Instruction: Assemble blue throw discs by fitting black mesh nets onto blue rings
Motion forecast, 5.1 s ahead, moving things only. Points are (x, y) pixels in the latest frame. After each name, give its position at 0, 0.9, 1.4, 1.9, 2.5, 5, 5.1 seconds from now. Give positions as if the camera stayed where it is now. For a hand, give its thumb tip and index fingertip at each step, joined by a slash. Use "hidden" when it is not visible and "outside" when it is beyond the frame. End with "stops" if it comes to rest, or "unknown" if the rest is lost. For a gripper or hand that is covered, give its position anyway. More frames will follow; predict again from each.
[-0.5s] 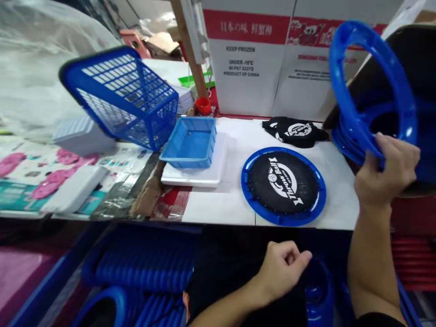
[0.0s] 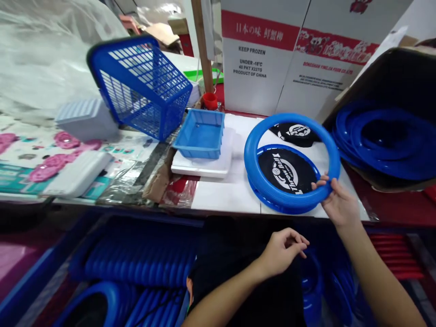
plain blue plastic ring: (292, 163) (286, 177) (286, 177) (286, 193) (290, 208) (279, 221) (280, 222)
blue ring with black Throw Ball mesh: (285, 178) (285, 178) (285, 178) (287, 193) (283, 220) (282, 215) (283, 215)
left hand: (311, 245)/(299, 246) (286, 221)/(280, 224) (293, 230)/(290, 231) (292, 225)/(285, 204) (299, 264)/(284, 221) (282, 268)/(277, 229) (280, 268)/(277, 234)
right hand: (331, 176)/(327, 175) (312, 194)/(307, 195) (292, 211)/(281, 199) (296, 232)/(288, 210) (344, 252)/(308, 215) unknown

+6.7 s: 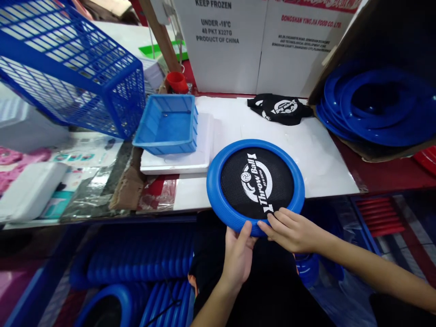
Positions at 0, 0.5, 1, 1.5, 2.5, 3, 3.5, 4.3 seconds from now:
plain blue plastic ring: (255, 187) (257, 186) (257, 186) (255, 184) (260, 195) (261, 200) (260, 200) (262, 230)
blue ring with black Throw Ball mesh: (257, 186) (259, 186) (259, 186) (256, 184) (261, 195) (262, 200) (262, 201) (263, 239)
left hand: (249, 219)/(245, 210) (250, 217)/(241, 217) (248, 219)/(241, 219) (245, 219)/(234, 217) (241, 227)/(228, 225) unknown
right hand: (268, 235)/(258, 224) (282, 227)/(283, 213) (297, 205)/(291, 204) (293, 205)/(288, 201) (304, 204)/(296, 204) (307, 205)/(299, 204) (304, 205)/(296, 204) (299, 233)/(286, 210)

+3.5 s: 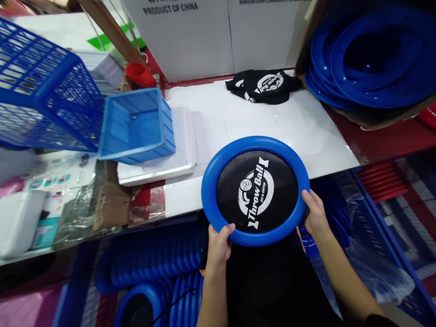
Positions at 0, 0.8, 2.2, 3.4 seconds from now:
plain blue plastic ring: (255, 191) (258, 223) (249, 232) (271, 232)
blue ring with black Throw Ball mesh: (257, 191) (260, 232) (251, 239) (272, 241)
left hand: (233, 222)/(225, 219) (234, 238)/(233, 232) (233, 240)/(242, 236) (267, 262)/(264, 223)
right hand: (301, 188)/(294, 187) (296, 222)/(278, 201) (262, 243)/(255, 233) (292, 235)/(282, 223)

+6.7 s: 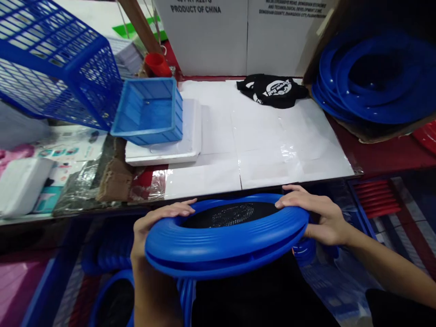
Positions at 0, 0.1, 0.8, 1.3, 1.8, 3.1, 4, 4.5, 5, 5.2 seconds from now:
plain blue plastic ring: (227, 228) (233, 221) (252, 217) (259, 216) (261, 222) (248, 224) (220, 222) (241, 221) (262, 228) (259, 224)
blue ring with black Throw Ball mesh: (228, 236) (234, 229) (253, 224) (260, 223) (261, 229) (248, 230) (221, 229) (242, 228) (262, 235) (260, 231)
right hand: (292, 236)/(280, 203) (291, 228)/(279, 199) (298, 221)/(285, 195) (308, 225)/(294, 195) (308, 226)/(293, 199) (278, 241)/(270, 214) (279, 232)/(270, 205) (282, 236)/(272, 212) (275, 250)/(266, 217) (272, 244)/(267, 216)

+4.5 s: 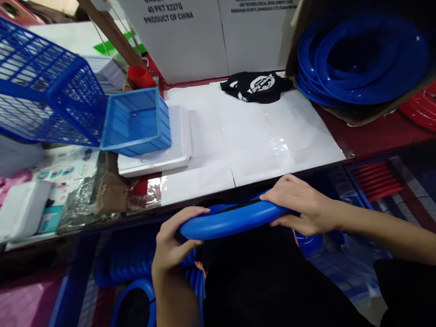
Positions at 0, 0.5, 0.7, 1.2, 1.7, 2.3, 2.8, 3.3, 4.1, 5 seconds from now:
plain blue plastic ring: (233, 217) (252, 221) (250, 218) (242, 207) (237, 217) (248, 214) (249, 210) (246, 209) (239, 215) (242, 212)
blue ring with black Throw Ball mesh: (234, 223) (253, 227) (250, 224) (243, 213) (237, 222) (250, 219) (250, 216) (247, 214) (240, 221) (243, 217)
left hand: (205, 237)/(205, 211) (253, 248)/(247, 215) (251, 237)/(245, 215) (209, 238)/(208, 203) (227, 238)/(227, 213) (233, 236)/(232, 210) (223, 220)/(232, 204) (220, 225)/(217, 204) (236, 235)/(231, 208) (217, 242)/(214, 209)
right hand: (272, 226)/(260, 204) (267, 240)/(256, 210) (262, 234)/(257, 209) (281, 208)/(270, 188) (269, 235)/(254, 208) (277, 219)/(263, 200) (281, 217)/(267, 193) (284, 210)/(269, 192) (255, 226)/(244, 204) (279, 209)/(266, 189)

